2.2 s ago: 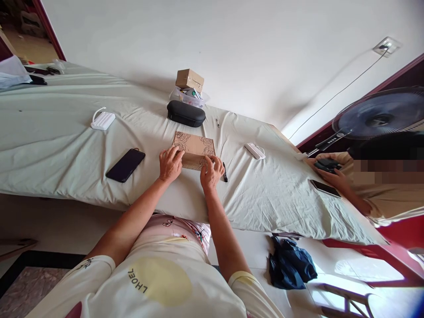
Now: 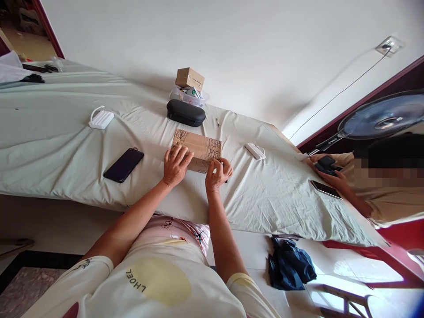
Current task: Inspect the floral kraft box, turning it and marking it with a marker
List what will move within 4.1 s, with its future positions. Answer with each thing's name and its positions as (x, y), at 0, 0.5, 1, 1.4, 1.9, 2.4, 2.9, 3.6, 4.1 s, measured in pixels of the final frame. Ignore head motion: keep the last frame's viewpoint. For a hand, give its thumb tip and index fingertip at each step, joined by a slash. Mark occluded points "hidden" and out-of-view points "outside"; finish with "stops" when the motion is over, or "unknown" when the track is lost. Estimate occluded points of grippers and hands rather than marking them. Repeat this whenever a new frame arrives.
dark smartphone with ring loop: (123, 165) (123, 165) (123, 165) (123, 165) (123, 165) (123, 165) (123, 165) (131, 161) (141, 168)
left hand: (186, 161)/(193, 154) (186, 162)/(194, 154) (179, 157)/(183, 147) (176, 157)/(173, 142) (177, 152)/(171, 142) (176, 149)/(173, 140) (169, 159)/(165, 143) (135, 173)/(119, 164) (131, 162)/(129, 168)
right hand: (213, 162)/(211, 160) (206, 164)/(200, 155) (213, 165)/(211, 154) (211, 165)/(214, 153) (213, 163)/(214, 156) (208, 164)/(213, 154) (212, 165)/(214, 155) (221, 162)/(225, 157) (223, 162)/(225, 157)

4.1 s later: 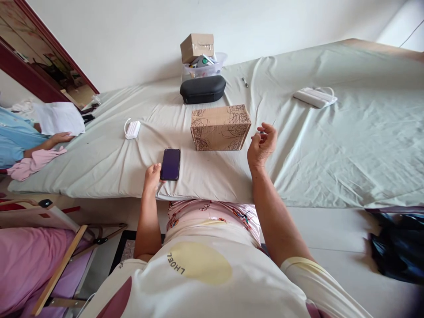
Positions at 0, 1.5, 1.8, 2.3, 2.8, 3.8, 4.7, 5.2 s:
dark smartphone with ring loop: (170, 164) (195, 160) (196, 158) (182, 159) (159, 165) stops
left hand: (161, 161)/(163, 167) (184, 169)/(187, 161) (182, 170)/(186, 160) (172, 167)/(174, 159) (150, 167)/(153, 163) (197, 137)/(192, 129) (197, 138)/(192, 135) (198, 142)/(192, 135)
right hand: (258, 132)/(259, 125) (210, 191)/(204, 179) (207, 187)/(206, 179) (209, 176)/(208, 165) (241, 127)/(241, 120) (239, 136)/(241, 130) (238, 137)/(242, 135) (239, 137)/(241, 137)

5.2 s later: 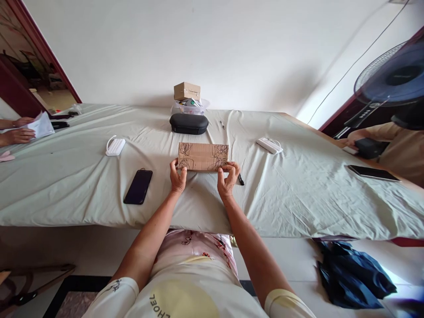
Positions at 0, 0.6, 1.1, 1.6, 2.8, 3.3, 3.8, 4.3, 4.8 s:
left hand: (184, 167)/(179, 160) (182, 174)/(180, 164) (181, 173)/(171, 156) (196, 174)/(194, 162) (189, 167)/(186, 160) (201, 175)/(197, 164) (189, 170)/(193, 164) (183, 170)/(181, 161) (192, 177)/(179, 162)
right hand: (220, 169)/(221, 169) (219, 167)/(221, 166) (219, 169)/(221, 167) (206, 176)/(205, 169) (202, 180)/(200, 170) (209, 174)/(205, 165) (225, 169)/(229, 163) (216, 174)/(220, 167) (206, 176)/(227, 163)

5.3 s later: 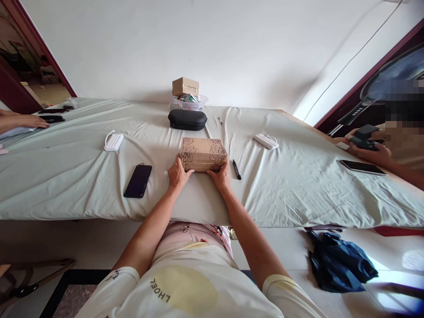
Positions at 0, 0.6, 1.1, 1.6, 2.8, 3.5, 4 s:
left hand: (192, 169)/(177, 155) (187, 171)/(179, 158) (182, 170)/(179, 160) stops

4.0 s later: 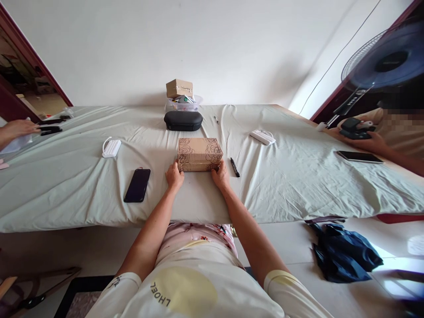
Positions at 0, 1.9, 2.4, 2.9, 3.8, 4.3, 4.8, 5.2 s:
left hand: (180, 172)/(177, 160) (182, 172)/(178, 158) (181, 172)/(178, 159) (182, 172)/(178, 159) (181, 171)/(178, 159) (183, 163)/(180, 158) (182, 171)/(179, 170) (182, 170)/(180, 168)

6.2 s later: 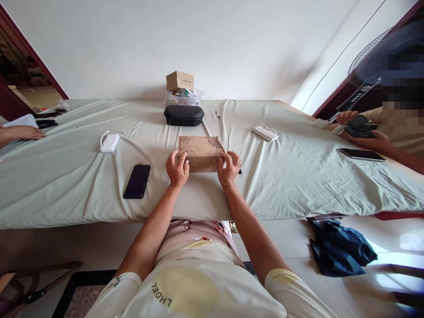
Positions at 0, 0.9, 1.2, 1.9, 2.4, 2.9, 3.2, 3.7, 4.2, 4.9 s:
left hand: (187, 161)/(186, 154) (190, 161)/(187, 152) (189, 161)/(186, 151) (194, 164)/(191, 153) (181, 159)/(178, 148) (192, 162)/(190, 154) (196, 165)/(191, 155) (189, 163)/(191, 158) (183, 160)/(185, 156) (180, 166)/(177, 161)
right hand: (220, 158)/(218, 154) (211, 164)/(209, 156) (197, 174)/(191, 164) (216, 163)/(211, 153) (211, 166)/(208, 154) (198, 172)/(190, 164) (201, 170)/(194, 160) (213, 164)/(208, 153) (222, 162)/(220, 151) (217, 165)/(220, 152)

